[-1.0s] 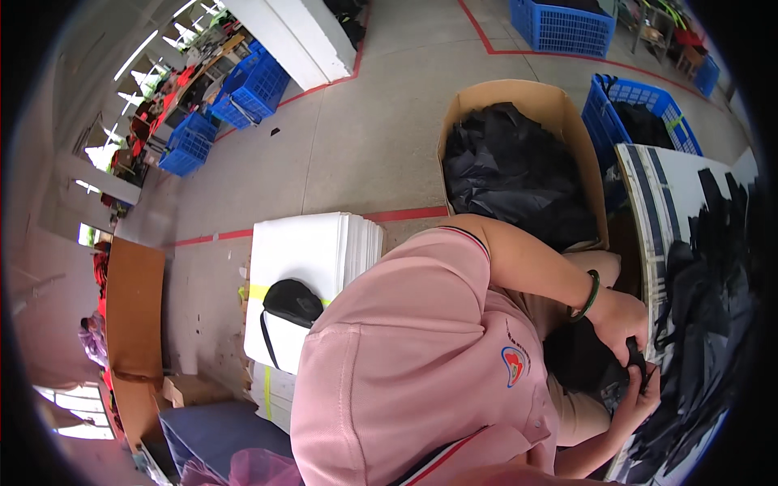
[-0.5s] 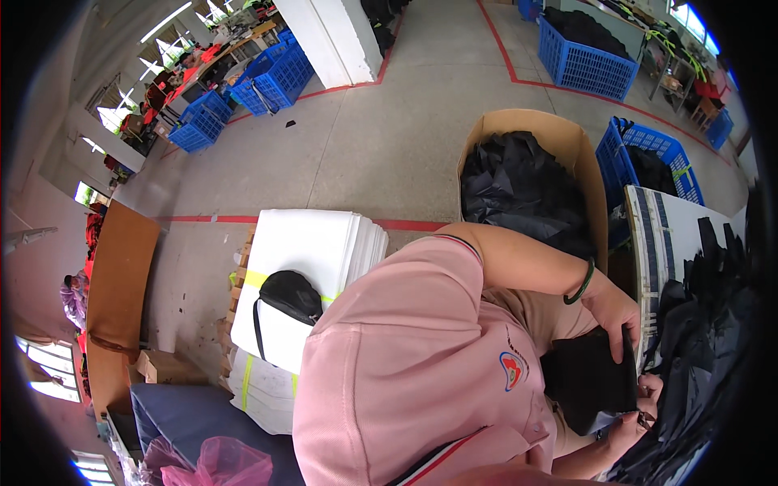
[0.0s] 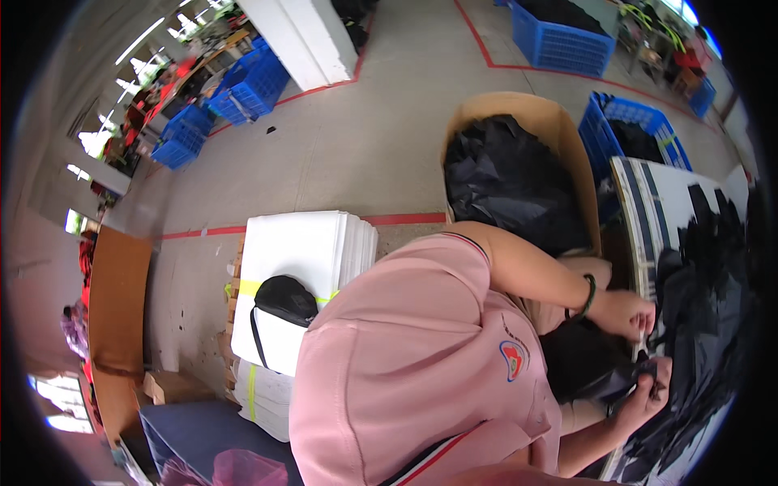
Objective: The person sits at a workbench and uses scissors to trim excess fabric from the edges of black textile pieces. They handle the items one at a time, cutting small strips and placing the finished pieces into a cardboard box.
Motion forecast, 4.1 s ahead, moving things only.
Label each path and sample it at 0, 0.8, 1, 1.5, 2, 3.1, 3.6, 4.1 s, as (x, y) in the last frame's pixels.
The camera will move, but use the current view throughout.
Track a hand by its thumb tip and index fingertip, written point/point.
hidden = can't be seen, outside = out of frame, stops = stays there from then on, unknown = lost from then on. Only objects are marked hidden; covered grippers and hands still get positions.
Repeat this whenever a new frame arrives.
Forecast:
black fabric piece with strap: (590, 362) (614, 374) (612, 376) (609, 374) (639, 365) (637, 372) stops
small thread snips: (654, 388) (638, 382) (639, 388) (637, 375) (628, 366) (628, 367) (626, 369) (626, 373)
left hand: (635, 349)/(641, 337) (626, 360)/(634, 357) (621, 359)/(631, 357) (618, 361)/(628, 358) (633, 349)/(644, 345) (629, 359)/(636, 355) stops
right hand: (645, 374)/(646, 370) (633, 368)/(633, 369) (635, 372)/(633, 370) (629, 367)/(627, 363) (624, 367)/(608, 371) (625, 362)/(615, 373) (624, 363)/(613, 375) (623, 369)/(613, 374)

